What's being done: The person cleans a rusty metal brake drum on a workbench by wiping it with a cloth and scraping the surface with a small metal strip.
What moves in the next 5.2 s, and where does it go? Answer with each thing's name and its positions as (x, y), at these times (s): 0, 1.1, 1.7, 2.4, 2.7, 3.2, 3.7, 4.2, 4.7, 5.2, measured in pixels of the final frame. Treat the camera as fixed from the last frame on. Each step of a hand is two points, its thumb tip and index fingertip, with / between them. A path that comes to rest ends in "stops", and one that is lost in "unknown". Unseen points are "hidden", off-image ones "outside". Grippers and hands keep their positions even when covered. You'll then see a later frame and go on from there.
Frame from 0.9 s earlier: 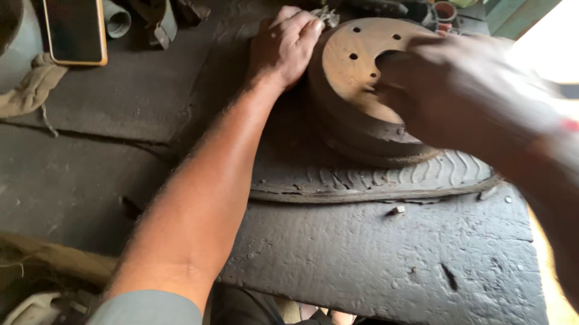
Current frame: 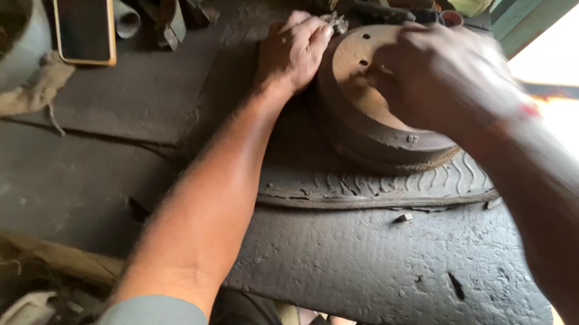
flat dark metal scraper strip: (362, 79) (362, 73) (418, 103) (413, 110) (435, 135) (405, 103) (396, 90) (408, 118) (440, 129) (455, 122)
left hand: (327, 28)/(326, 25) (324, 30)/(322, 28) (328, 30)/(324, 28) (323, 31)/(320, 30) (328, 31)/(325, 29) (322, 27)/(318, 25) (325, 29)/(321, 27) (322, 33)/(318, 31) (318, 31)/(315, 31) (322, 29)/(318, 26)
right hand: (377, 78)/(388, 74) (375, 72)/(376, 71) (438, 108)/(436, 102) (431, 114)/(426, 113) (443, 134)/(435, 126) (422, 109)/(421, 101) (419, 93)/(411, 84) (429, 125)/(427, 119) (462, 143)/(450, 129) (475, 135)/(461, 124)

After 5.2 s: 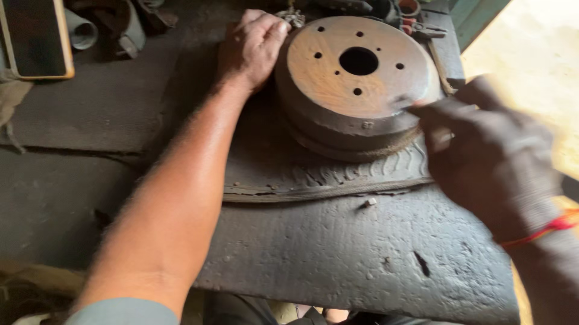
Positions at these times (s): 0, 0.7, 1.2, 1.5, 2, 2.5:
flat dark metal scraper strip: (404, 104) (369, 101) (388, 110) (381, 110) (368, 110) (340, 97)
right hand: (423, 114)/(411, 105) (389, 109)/(379, 108) (405, 120)/(401, 109) (402, 120)/(397, 110) (383, 119)/(379, 109) (361, 102)/(359, 93)

